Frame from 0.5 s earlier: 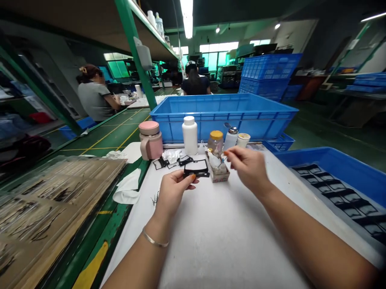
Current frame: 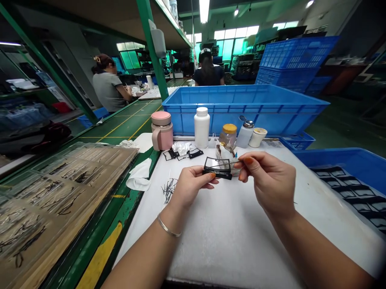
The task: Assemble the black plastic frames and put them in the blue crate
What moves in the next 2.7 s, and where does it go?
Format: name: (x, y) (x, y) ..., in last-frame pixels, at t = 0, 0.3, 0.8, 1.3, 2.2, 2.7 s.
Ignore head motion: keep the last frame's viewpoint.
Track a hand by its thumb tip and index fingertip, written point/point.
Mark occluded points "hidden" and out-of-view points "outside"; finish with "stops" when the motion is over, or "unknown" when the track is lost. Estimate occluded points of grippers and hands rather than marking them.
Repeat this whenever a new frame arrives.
black plastic frame: (218, 168) (218, 168) (218, 168) (217, 167) (210, 161) (211, 162)
thin metal applicator stick: (237, 162) (236, 163) (248, 165) (251, 165) (239, 149) (241, 149)
left hand: (218, 173)/(217, 174) (218, 174)/(219, 175) (218, 176)/(218, 174) (217, 174)/(218, 174) (209, 170)/(211, 167) (211, 170)/(212, 167)
right hand: (245, 157)/(240, 158) (243, 158)/(238, 159) (258, 160)/(254, 159) (263, 160)/(258, 159) (242, 140)/(242, 147) (246, 140)/(244, 148)

